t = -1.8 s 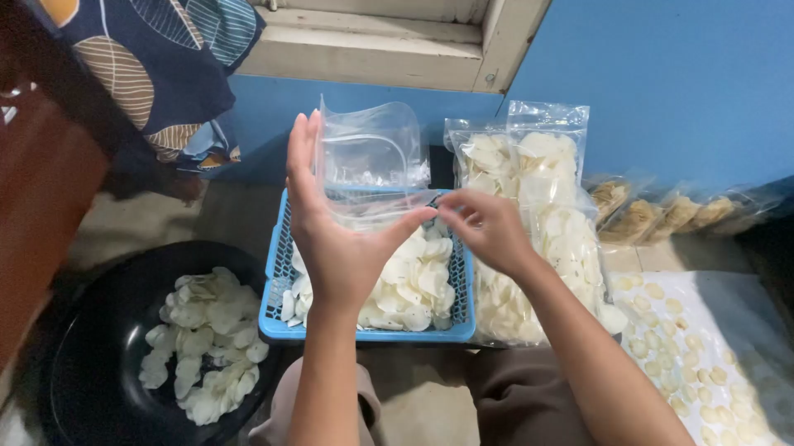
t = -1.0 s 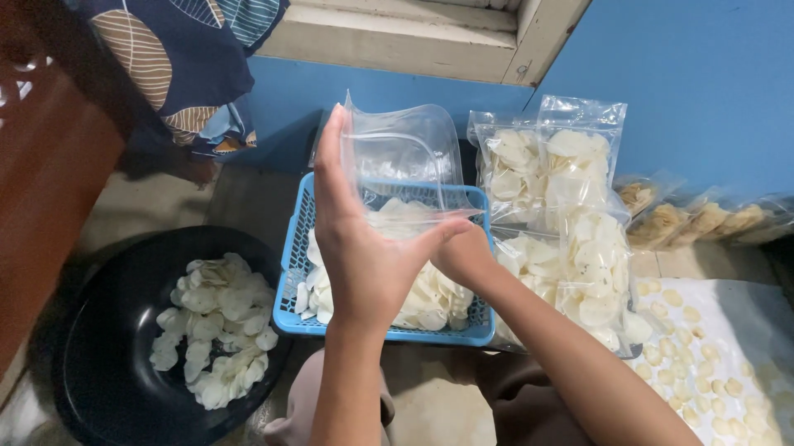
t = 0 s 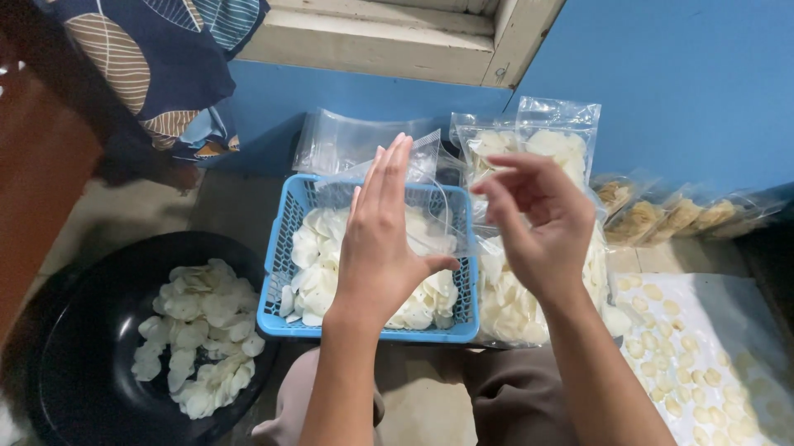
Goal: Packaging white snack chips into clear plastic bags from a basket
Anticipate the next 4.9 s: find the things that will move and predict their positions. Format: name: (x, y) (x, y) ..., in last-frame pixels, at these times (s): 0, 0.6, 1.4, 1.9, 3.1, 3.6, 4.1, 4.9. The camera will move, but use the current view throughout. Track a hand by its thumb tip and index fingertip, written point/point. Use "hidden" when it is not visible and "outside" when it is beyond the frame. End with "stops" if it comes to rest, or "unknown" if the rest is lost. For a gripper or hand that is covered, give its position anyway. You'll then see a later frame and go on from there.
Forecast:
left hand: (452, 269)/(406, 141) (446, 261)/(404, 142) (443, 269)/(401, 144) (445, 271)/(399, 145) (449, 267)/(379, 148) (454, 268)/(380, 147) (446, 268)/(379, 146) (448, 278)/(401, 156)
right hand: (485, 186)/(490, 159) (438, 295)/(439, 261) (441, 267)/(444, 268) (447, 265)/(457, 260) (447, 302)/(440, 286) (427, 303)/(426, 296) (427, 275)/(433, 270) (452, 207)/(457, 191)

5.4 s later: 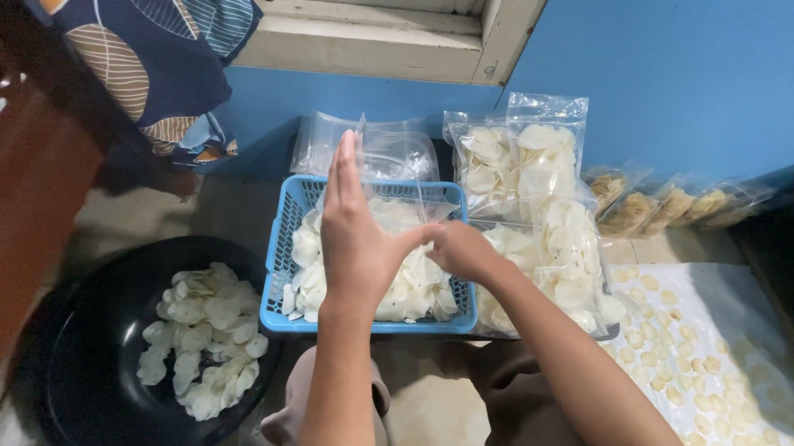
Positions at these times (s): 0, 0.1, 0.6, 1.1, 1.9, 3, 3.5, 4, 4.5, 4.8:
clear plastic zip bag: (387, 188) (393, 186) (392, 188) (394, 192) (407, 201) (388, 197) (392, 220) (390, 188) stops
left hand: (439, 234)/(346, 134) (446, 234)/(352, 133) (443, 236)/(350, 136) (442, 243)/(357, 141) (445, 261)/(386, 144) (429, 218)/(344, 147) (445, 251)/(385, 167) (440, 242)/(346, 134) stops
right hand: (432, 255)/(424, 248) (429, 261)/(423, 262) (430, 250)/(427, 255) (453, 185)/(449, 180) (469, 169)/(467, 163) (463, 186)/(457, 170) (457, 196)/(451, 180) (425, 257)/(436, 253) (422, 237)/(428, 237) (432, 291)/(424, 277)

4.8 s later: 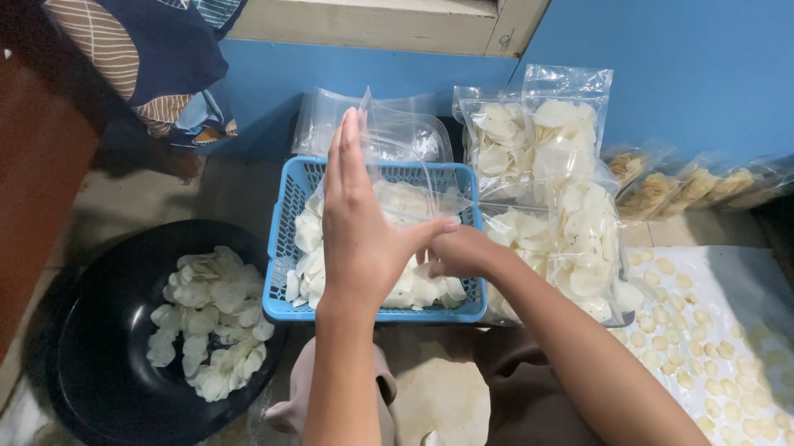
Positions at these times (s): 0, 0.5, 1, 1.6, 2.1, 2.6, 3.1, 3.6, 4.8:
clear plastic zip bag: (399, 170) (399, 168) (401, 183) (405, 180) (399, 179) (394, 179) (396, 178) (413, 197) (415, 126)
left hand: (449, 227)/(349, 114) (449, 231)/(353, 113) (437, 248)/(377, 124) (446, 248)/(378, 121) (437, 242)/(367, 121) (434, 243)/(364, 120) (434, 242)/(362, 120) (452, 267)/(402, 137) (369, 154)/(397, 163)
right hand: (436, 277)/(428, 263) (410, 280)/(412, 273) (526, 141)/(523, 132) (488, 156)/(482, 148) (412, 273)/(422, 255) (427, 289)/(429, 282) (434, 239)/(437, 225) (480, 171)/(500, 139) (475, 168)/(474, 169)

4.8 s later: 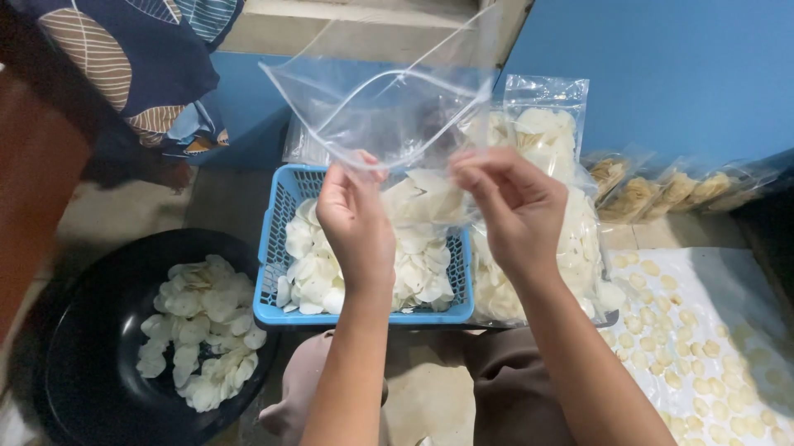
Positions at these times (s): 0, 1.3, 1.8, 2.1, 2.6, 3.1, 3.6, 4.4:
clear plastic zip bag: (399, 130) (493, 109) (443, 104) (443, 103) (471, 107) (508, 114) (482, 117) (410, 163)
left hand: (355, 157)/(382, 165) (387, 156)/(422, 134) (365, 157)/(400, 109) (363, 155)/(389, 111) (380, 149)/(428, 126) (475, 195)/(474, 146) (406, 169)/(443, 141) (510, 239)/(362, 112)
right hand: (457, 169)/(457, 170) (549, 140)/(541, 141) (513, 155)/(522, 146) (535, 137)/(548, 139) (528, 145)/(520, 137) (512, 167)/(522, 144) (508, 165)/(529, 166) (416, 236)/(412, 168)

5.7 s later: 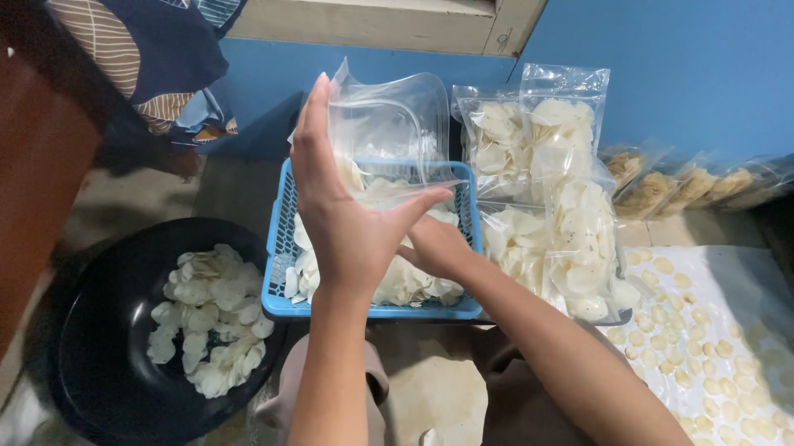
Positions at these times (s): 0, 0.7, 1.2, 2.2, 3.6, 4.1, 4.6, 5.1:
clear plastic zip bag: (387, 142) (382, 144) (392, 144) (390, 145) (433, 177) (427, 178) (372, 163) (353, 163)
left hand: (453, 193)/(326, 88) (444, 204)/(315, 89) (450, 205)/(328, 90) (453, 207)/(329, 89) (476, 262)/(420, 109) (457, 253)/(427, 113) (429, 188)/(312, 114) (369, 153)/(295, 122)
right hand: (397, 248)/(402, 226) (414, 260)/(420, 247) (383, 258)/(390, 250) (424, 195)/(425, 196) (476, 149)/(495, 157) (463, 185)/(455, 174) (507, 142)/(508, 129) (464, 177)/(456, 160)

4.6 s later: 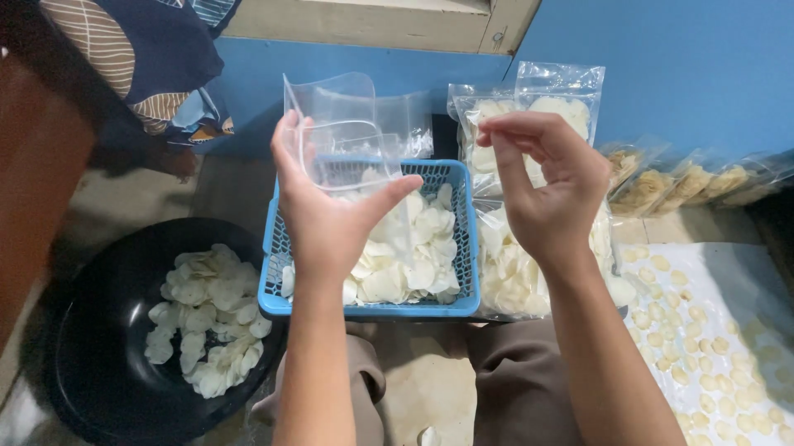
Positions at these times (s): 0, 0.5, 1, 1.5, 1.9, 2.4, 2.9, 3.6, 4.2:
clear plastic zip bag: (357, 161) (339, 161) (384, 148) (354, 157) (372, 170) (372, 143) (369, 148) (383, 159) (389, 162)
left hand: (415, 185)/(297, 113) (353, 150)/(281, 121) (458, 201)/(335, 96) (350, 215)/(322, 75) (364, 231)/(357, 76) (446, 201)/(306, 89) (442, 211)/(302, 96) (442, 226)/(324, 97) (446, 227)/(334, 97)
right hand: (490, 138)/(490, 125) (450, 174)/(442, 157) (435, 219)/(392, 184) (468, 147)/(435, 107) (418, 174)/(401, 131) (436, 213)/(433, 209) (415, 244)/(425, 239) (390, 250)/(396, 246) (403, 234)/(403, 230)

